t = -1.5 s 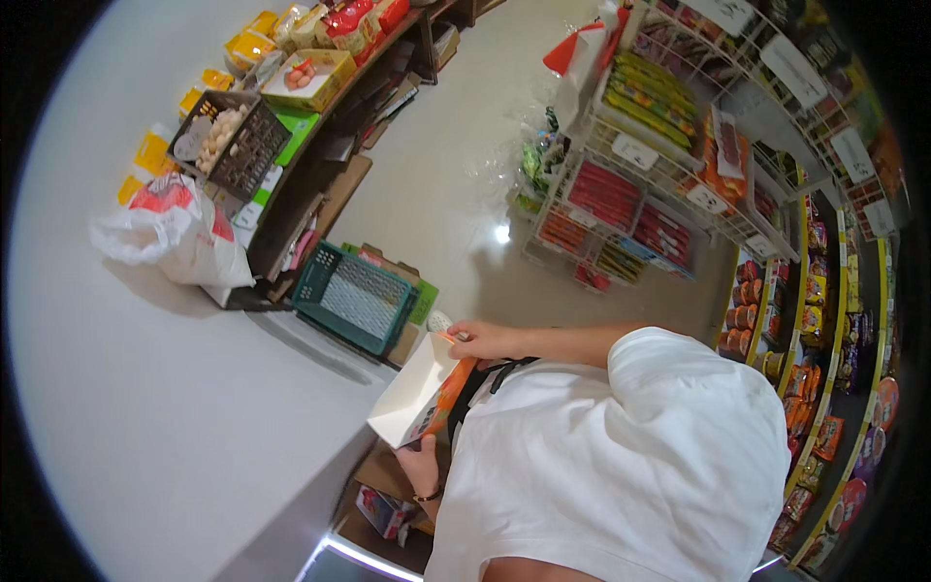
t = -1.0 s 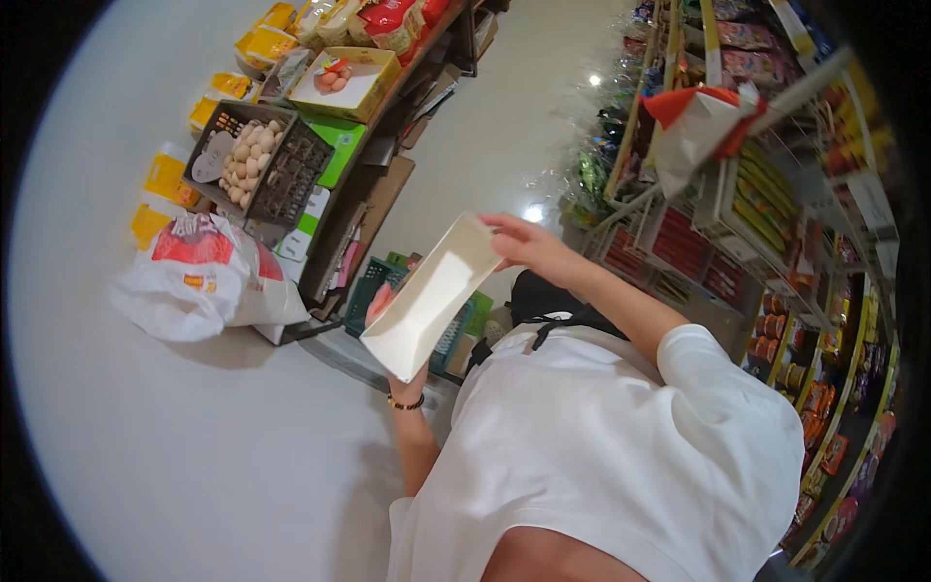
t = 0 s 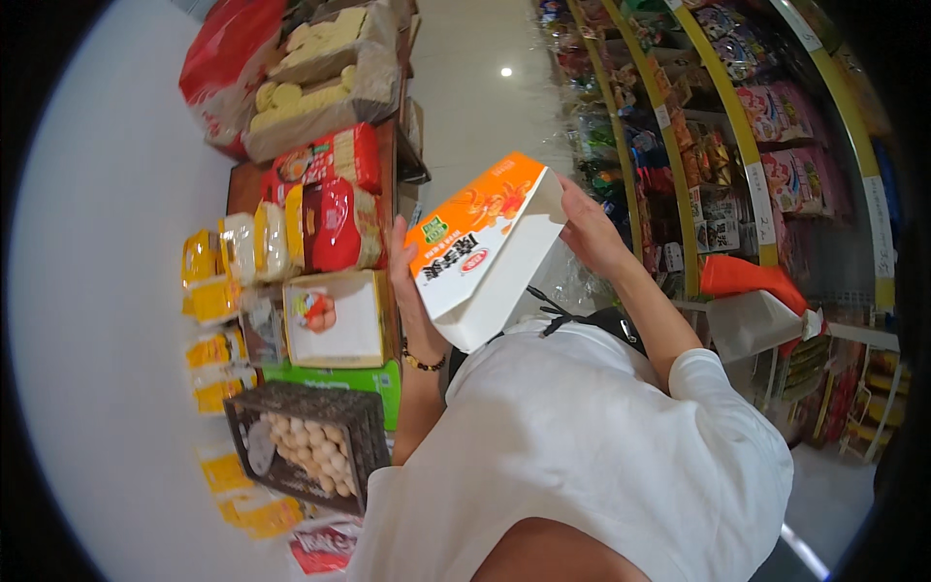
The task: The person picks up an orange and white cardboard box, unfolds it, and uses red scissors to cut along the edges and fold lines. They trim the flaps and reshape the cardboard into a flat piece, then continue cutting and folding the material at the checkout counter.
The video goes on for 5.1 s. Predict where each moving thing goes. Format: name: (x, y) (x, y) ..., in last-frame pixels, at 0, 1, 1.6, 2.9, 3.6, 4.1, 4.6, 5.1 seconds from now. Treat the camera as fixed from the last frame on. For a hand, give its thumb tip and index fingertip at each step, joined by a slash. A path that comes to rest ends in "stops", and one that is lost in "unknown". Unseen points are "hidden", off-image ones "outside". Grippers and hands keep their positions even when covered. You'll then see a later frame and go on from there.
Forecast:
orange and white cardboard box: (483, 244) (543, 150) (552, 100) (467, 55) (464, 37) (447, 41) (450, 32) (460, 38)
left hand: (437, 264)/(408, 230) (515, 193)/(520, 165) (553, 120)/(557, 124) (469, 77)/(498, 62) (462, 52)/(476, 55) (459, 51)/(469, 61) (452, 40)/(472, 47) (444, 32)/(472, 37)
right hand: (569, 193)/(536, 176) (592, 154)/(610, 131) (552, 127)/(585, 94) (459, 61)/(487, 38) (455, 49)/(481, 31) (454, 50)/(481, 33) (455, 45)/(475, 27) (449, 47)/(466, 26)

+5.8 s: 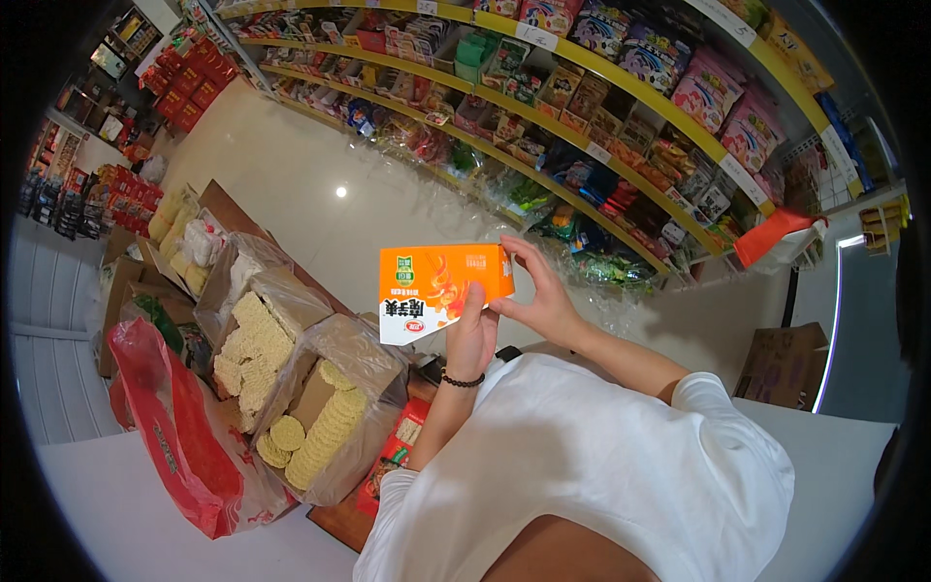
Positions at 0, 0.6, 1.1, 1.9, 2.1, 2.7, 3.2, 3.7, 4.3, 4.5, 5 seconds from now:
orange and white cardboard box: (439, 288) (470, 276) (476, 273) (486, 286) (498, 297) (501, 297) (488, 306) (478, 328) (489, 309) (491, 304) (486, 286)
left hand: (468, 285)/(476, 264) (425, 303)/(456, 273) (424, 297)/(462, 267) (432, 324)/(472, 282) (469, 299)/(480, 270) (467, 300)/(477, 277) (460, 298)/(475, 299) (445, 277)/(468, 279) (443, 270)/(474, 266) (430, 265)/(466, 254) (425, 252)/(457, 241)
right hand: (494, 304)/(505, 246) (510, 303)/(509, 272) (510, 326)/(504, 278) (498, 315)/(501, 243) (493, 296)/(502, 237) (502, 283)/(486, 251) (499, 282)/(481, 258) (495, 262)/(485, 261) (516, 248)/(520, 273) (527, 231)/(512, 258) (522, 203)/(510, 229)

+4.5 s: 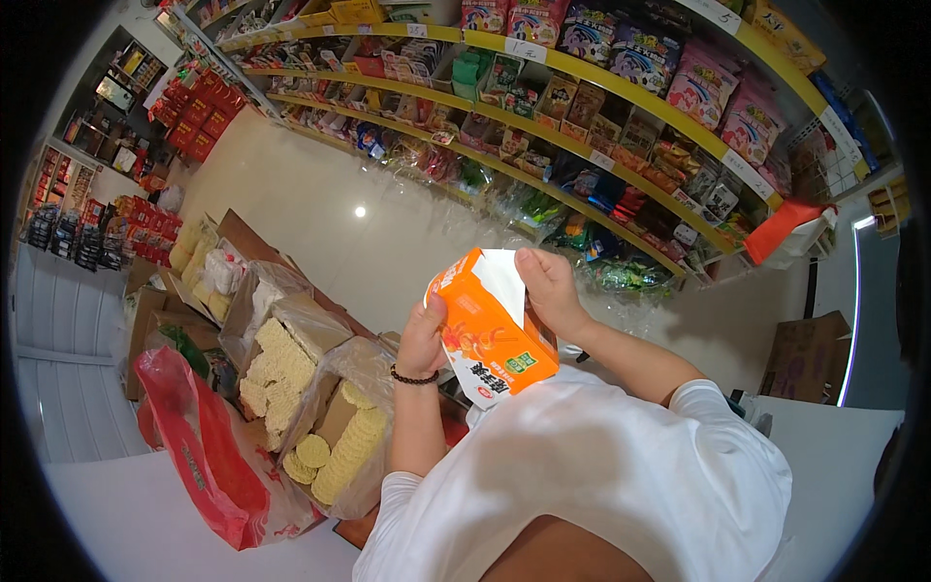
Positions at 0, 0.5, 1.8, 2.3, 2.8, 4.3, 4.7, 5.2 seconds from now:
orange and white cardboard box: (490, 326) (487, 307) (468, 341) (474, 335) (492, 352) (469, 360) (439, 349) (369, 248)
left hand: (429, 293)/(465, 279) (427, 279)/(457, 265) (426, 322)/(458, 302) (376, 338)/(444, 320) (443, 370)/(467, 347) (407, 376)/(443, 330) (377, 385)/(416, 323) (377, 303)/(386, 259)
right hand: (520, 254)/(508, 280) (515, 225)/(506, 251) (507, 338)/(526, 352) (517, 327)/(533, 352) (527, 334)/(550, 358) (523, 342)/(561, 368) (513, 264)/(563, 304) (400, 197)/(414, 197)

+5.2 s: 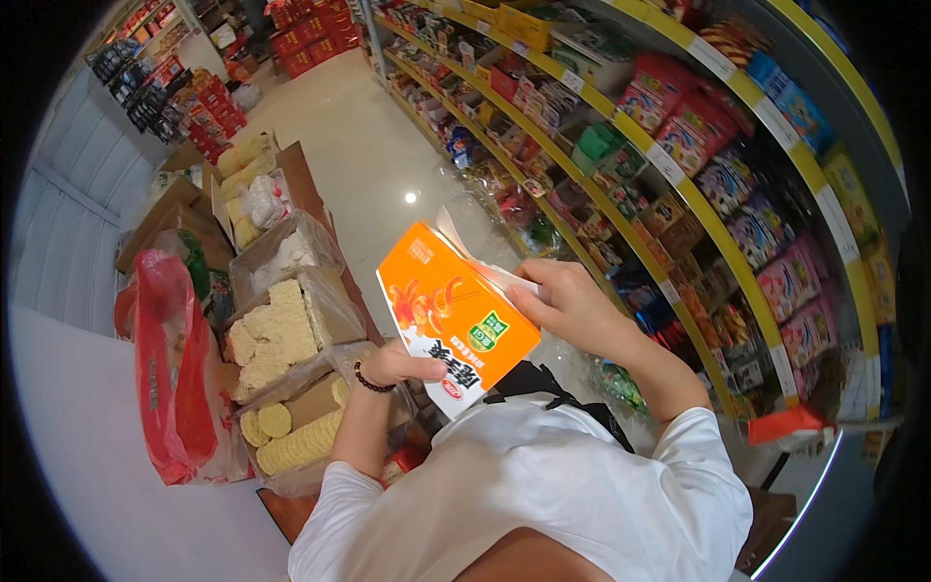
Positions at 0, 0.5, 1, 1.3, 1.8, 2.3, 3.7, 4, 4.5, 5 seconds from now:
orange and white cardboard box: (457, 316) (434, 172) (375, 107) (332, 76) (297, 59) (272, 52) (250, 27) (239, 29) (235, 27) (230, 28)
left hand: (438, 371)/(462, 325) (397, 168)/(409, 159) (352, 111)/(361, 104) (315, 77)/(327, 76) (289, 54)/(296, 59) (270, 50)/(275, 54) (243, 29)/(245, 32) (237, 30)/(239, 31) (234, 26)/(236, 27) (228, 29)/(230, 29)
right hand: (518, 291)/(527, 292) (469, 156)/(470, 150) (393, 88)/(394, 88) (345, 60)/(352, 61) (304, 53)/(313, 56) (277, 45)/(288, 45) (256, 21)/(261, 22) (247, 23)/(251, 21) (241, 23)/(237, 23) (236, 25)/(231, 25)

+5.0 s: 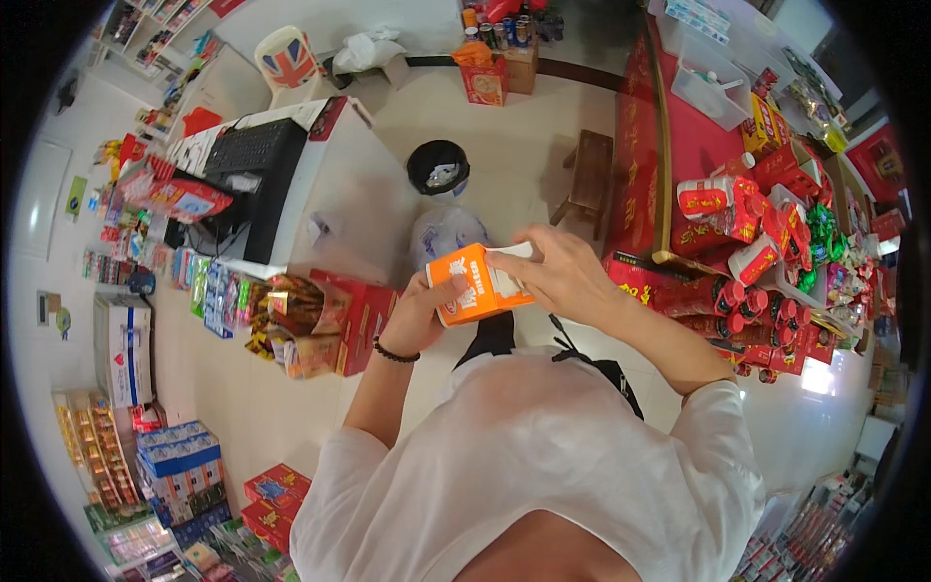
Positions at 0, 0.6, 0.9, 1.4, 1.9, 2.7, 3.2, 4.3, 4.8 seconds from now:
orange and white cardboard box: (477, 284) (403, 137) (381, 99) (384, 26) (379, 26) (274, 45) (227, 67) (174, 123) (168, 127)
left hand: (460, 281)/(474, 268) (418, 137)/(430, 137) (406, 84)/(412, 89) (414, 10)/(416, 17) (395, 16)/(396, 21) (271, 48)/(275, 51) (223, 71)/(228, 71) (182, 107)/(181, 114) (173, 112)/(174, 126)
right hand: (525, 274)/(497, 259) (436, 117)/(428, 112) (419, 75)/(405, 76) (422, 9)/(406, 9) (394, 8)/(381, 14) (275, 38)/(267, 41) (229, 60)/(223, 61) (178, 116)/(169, 118) (169, 122)/(166, 127)

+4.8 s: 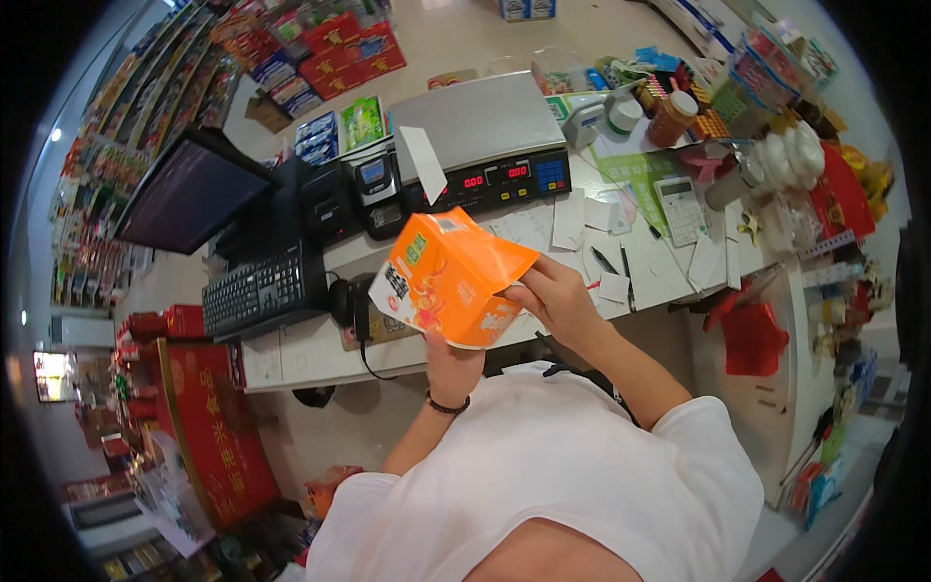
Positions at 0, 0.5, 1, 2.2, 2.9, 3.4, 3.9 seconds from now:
orange and white cardboard box: (451, 276) (416, 270) (376, 270) (377, 249) (403, 248) (394, 253) (404, 256)
left hand: (435, 329)/(453, 292) (426, 303)/(440, 273) (386, 296)/(399, 270) (391, 282)/(409, 259) (419, 296)/(429, 268) (421, 303)/(426, 273) (393, 306)/(410, 265)
right hand: (503, 294)/(511, 274) (485, 294)/(481, 275) (440, 283)/(432, 267) (432, 265)/(421, 252) (436, 258)/(426, 233) (436, 251)/(442, 246) (452, 196)/(440, 182)

